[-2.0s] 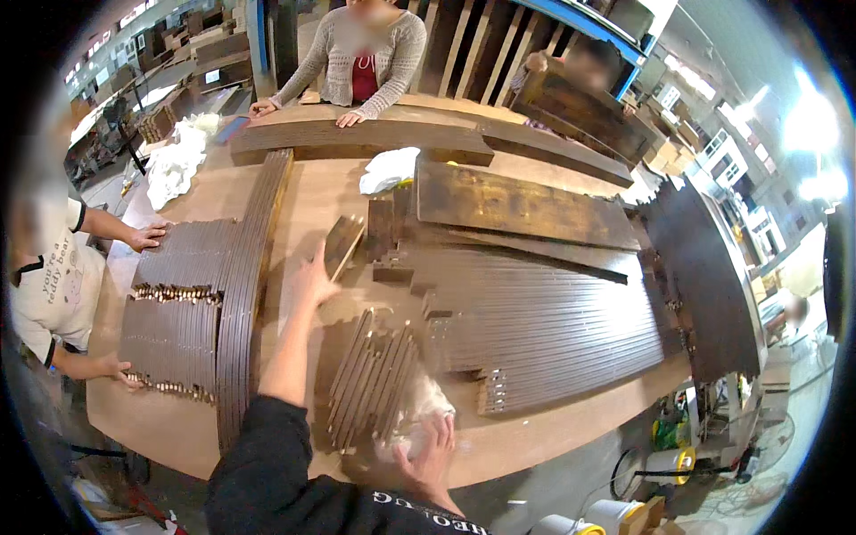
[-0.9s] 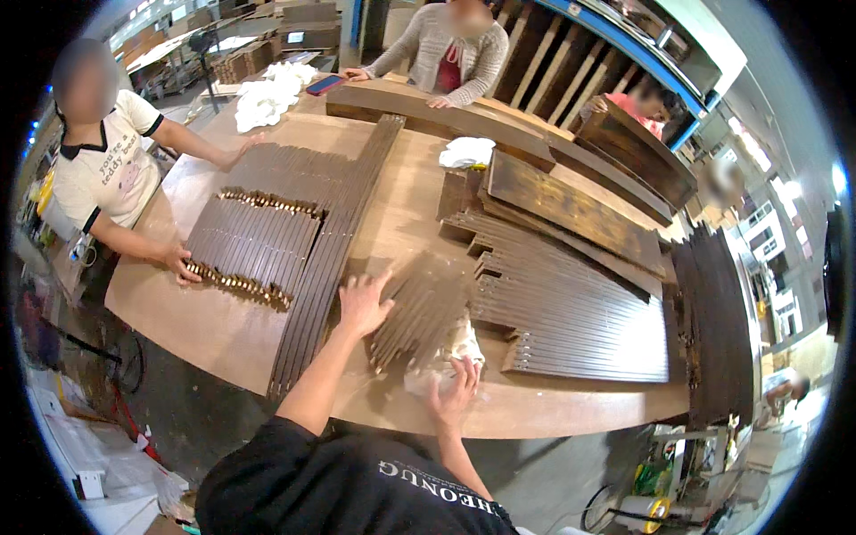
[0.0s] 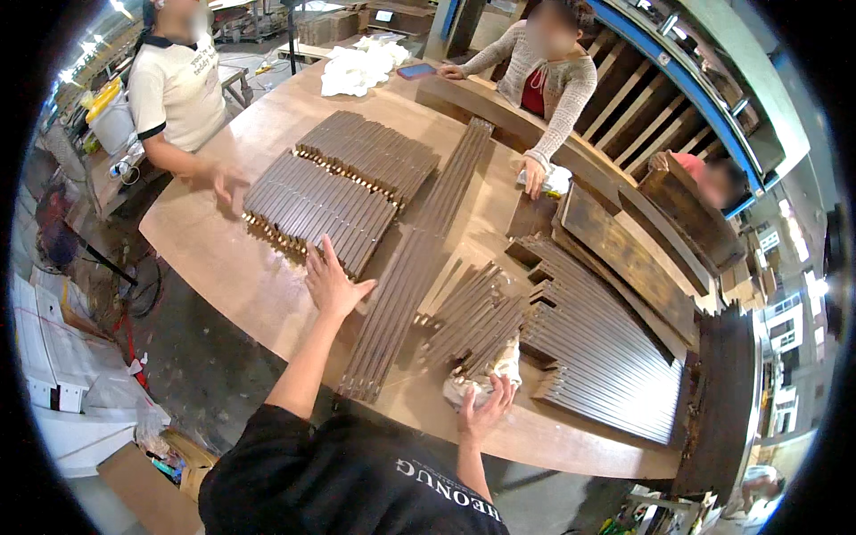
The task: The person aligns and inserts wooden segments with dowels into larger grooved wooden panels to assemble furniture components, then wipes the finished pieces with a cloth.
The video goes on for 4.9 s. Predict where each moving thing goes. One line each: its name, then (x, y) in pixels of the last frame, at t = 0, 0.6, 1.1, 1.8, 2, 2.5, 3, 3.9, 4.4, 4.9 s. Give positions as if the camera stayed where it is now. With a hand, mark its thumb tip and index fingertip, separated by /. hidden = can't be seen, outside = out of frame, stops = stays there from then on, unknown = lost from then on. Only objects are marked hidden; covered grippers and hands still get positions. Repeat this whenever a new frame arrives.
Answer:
bundle of short doweled wooden pieces: (364, 238) (368, 232) (373, 231) (519, 195) (523, 199) (523, 199) (523, 199) (523, 199) (523, 199) hidden
large bundle of short doweled wooden pieces: (321, 214) (321, 214) (321, 214) (321, 214) (321, 214) (311, 212) (340, 207) hidden hidden (618, 394)
left hand: (370, 283)/(324, 234) (375, 274)/(342, 230) (366, 234)/(343, 190) (516, 201)/(503, 172) (483, 198)/(480, 163) (301, 228)/(262, 223) (355, 216)/(319, 178) (389, 283)/(370, 233) (523, 392)/(517, 345) (602, 424)/(583, 409)
right hand: (471, 389)/(494, 378) (473, 388)/(493, 379) (463, 385)/(486, 373) (447, 391)/(473, 378) (449, 391)/(478, 375) (467, 391)/(490, 378) (468, 392)/(492, 382) (499, 404)/(511, 386) (614, 448)/(615, 436) (678, 454)/(674, 439)

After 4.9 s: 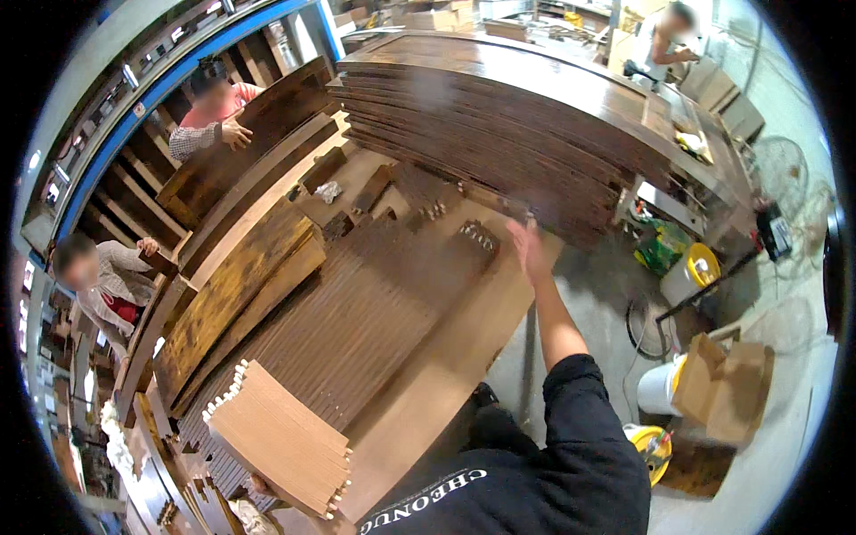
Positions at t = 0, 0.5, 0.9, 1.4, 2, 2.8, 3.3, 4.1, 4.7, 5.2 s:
large bundle of short doweled wooden pieces: (278, 439) (318, 357) (522, 173) (520, 230) (515, 223) stops
short doweled wooden rail: hidden hidden hidden hidden (493, 262) (420, 261) (427, 263) (445, 267) (461, 242) (418, 261)
long grooved wooden rail: hidden hidden hidden hidden hidden (399, 358) (399, 358) (399, 358) (399, 358) (384, 381)
left hand: (324, 453)/(332, 436) (324, 395)/(338, 364) (486, 231)/(465, 145) (482, 263)/(515, 226) (482, 326)/(474, 296) (421, 265)/(420, 263) (447, 280)/(436, 268) (462, 279)/(452, 265) (474, 284)/(459, 255) (437, 276)/(425, 270)
right hand: (532, 224)/(510, 220) (451, 246)/(434, 248) (548, 255)/(537, 241) (547, 304)/(564, 281) (521, 288)/(531, 281) (475, 294)/(474, 269) (474, 305)/(478, 277) (471, 308)/(475, 279) (467, 290)/(470, 242) (482, 293)/(471, 267)

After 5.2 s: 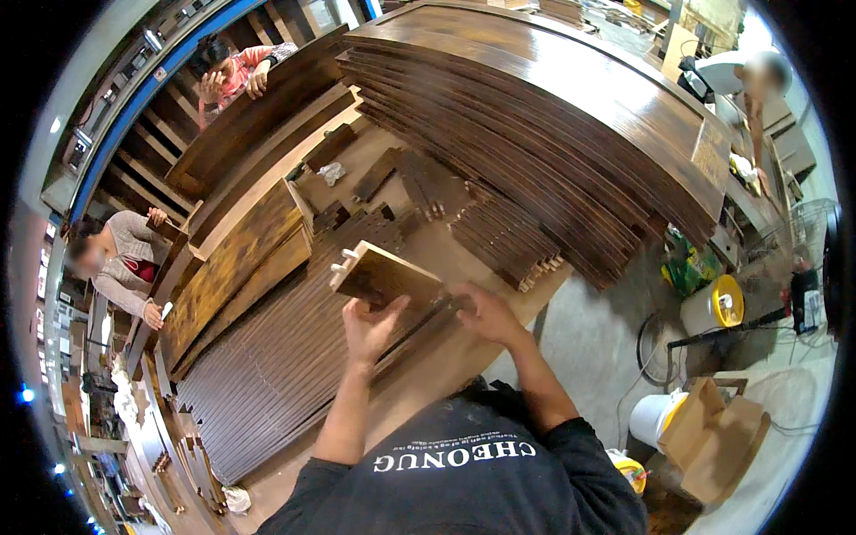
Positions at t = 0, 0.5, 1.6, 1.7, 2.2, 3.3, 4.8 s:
short doweled wooden rail: (388, 281) (411, 294) (465, 280) (473, 264) (497, 251) (488, 267) (442, 281)
long grooved wooden rail: (337, 400) (343, 403) (310, 445) (290, 452) (315, 436) (342, 405) (331, 410)
thin dark stained wooden panel: (227, 265) (227, 265) (227, 265) (227, 265) (227, 265) (245, 266) (317, 383)
left hand: (405, 301)/(395, 290) (425, 314)/(415, 301) (400, 351)/(398, 333) (371, 367)/(369, 358) (277, 469)/(266, 465) (252, 328)/(222, 291) (243, 424)/(249, 409)
right hand: (459, 315)/(453, 285) (460, 319)/(464, 295) (457, 321)/(477, 258) (447, 299)/(482, 250) (461, 291)/(498, 265) (455, 307)/(481, 284) (439, 262)/(458, 220)

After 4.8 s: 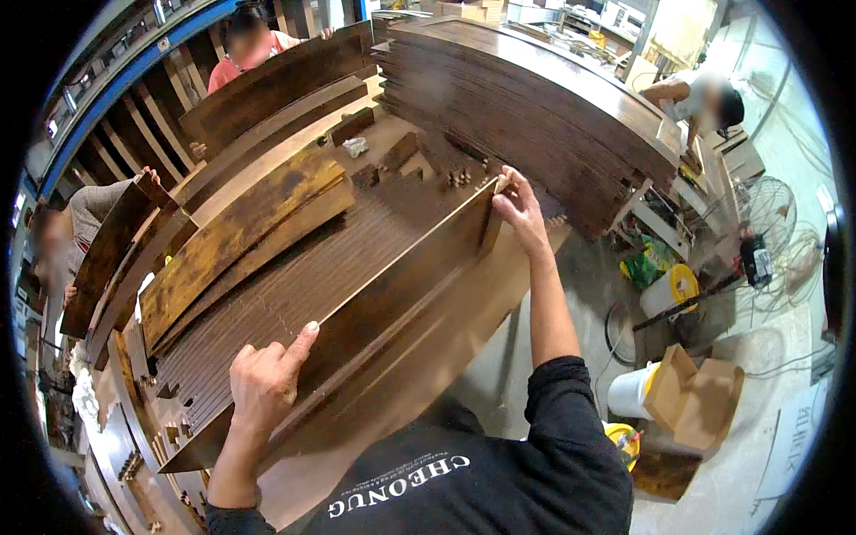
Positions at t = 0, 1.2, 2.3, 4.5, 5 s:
short doweled wooden rail: (494, 217) (500, 215) (516, 209) hidden (534, 196)
thin dark stained wooden panel: (361, 325) (372, 325) (327, 364) hidden (367, 318)
left hand: (293, 358)/(316, 327) (248, 429)/(257, 401) (272, 425)/(257, 387) (175, 449)/(188, 464) (181, 442)/(191, 456)
right hand: (496, 197)/(507, 169) (489, 183)/(508, 176) (506, 169)/(517, 161) unknown

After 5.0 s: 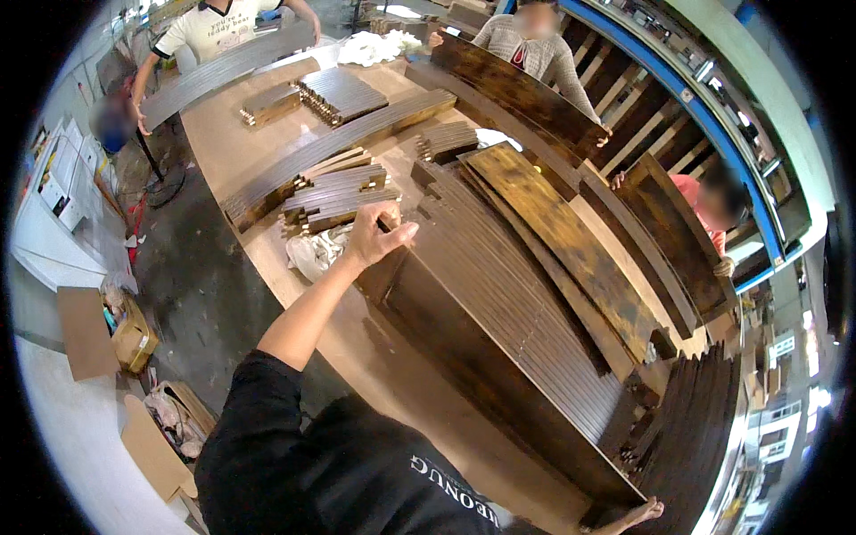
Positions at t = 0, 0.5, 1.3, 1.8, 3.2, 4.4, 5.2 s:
short doweled wooden rail: (610, 514) (605, 522) (609, 521) (609, 522) (605, 534) (598, 525) (586, 533)
long grooved wooden rail: (465, 391) (465, 391) (465, 391) (465, 391) (429, 428) (465, 445) hidden
thin dark stained wooden panel: (492, 381) (486, 386) (491, 387) (481, 399) (429, 457) (446, 463) (448, 450)
short doweled wooden rail: (384, 265) (387, 251) (395, 261) (383, 246) (341, 334) (299, 309) hidden
long grooved wooden rail: (525, 388) (525, 388) (525, 388) (525, 388) (525, 388) (495, 422) (488, 423)
left hand: (414, 227)/(391, 232) (416, 220)/(401, 216) (409, 205)/(393, 228) (378, 187)/(379, 210) (295, 283)/(348, 296) (416, 346)/(427, 341) (398, 365)/(440, 382)
right hand: (654, 496)/(657, 504) (653, 504)/(657, 510) (657, 504)/(656, 510) (658, 505)/(655, 511) (639, 533)/(645, 531) (627, 533)/(638, 534) outside

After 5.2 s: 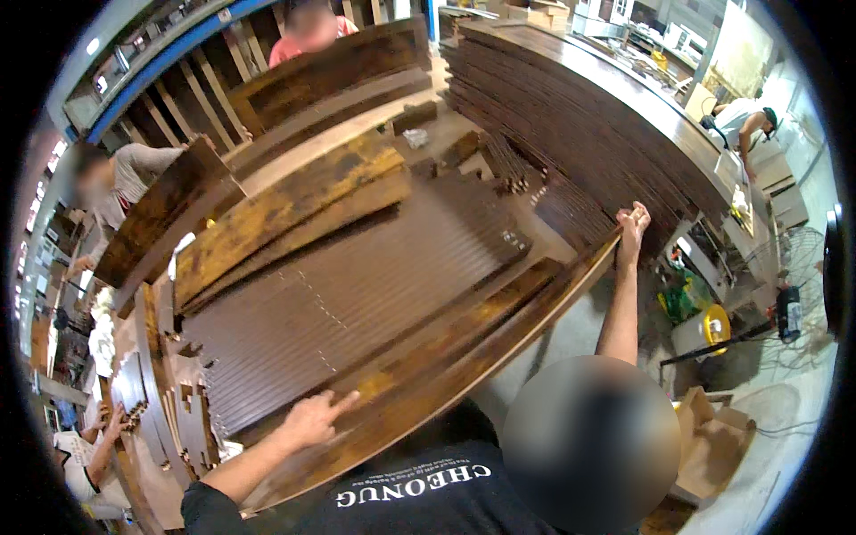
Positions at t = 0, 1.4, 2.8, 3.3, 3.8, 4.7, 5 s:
short doweled wooden rail: (598, 251) (560, 221) (535, 209) hidden hidden hidden hidden
thin dark stained wooden panel: (448, 385) (400, 310) (354, 337) stops
long grooved wooden rail: (401, 361) (400, 258) (319, 333) (255, 325) (256, 327) (264, 339) (317, 321)
left hand: (332, 428)/(354, 394) (270, 359)/(241, 298) (265, 389)/(234, 348) (222, 403)/(190, 405) (222, 402)/(200, 405) (97, 344)/(78, 316) (177, 352)/(161, 330)
right hand: (621, 213)/(632, 200) (567, 191)/(586, 171) (508, 130)/(514, 132) (311, 333)/(320, 287) (294, 341)/(305, 315) (287, 355)/(284, 327) (359, 326)/(333, 290)

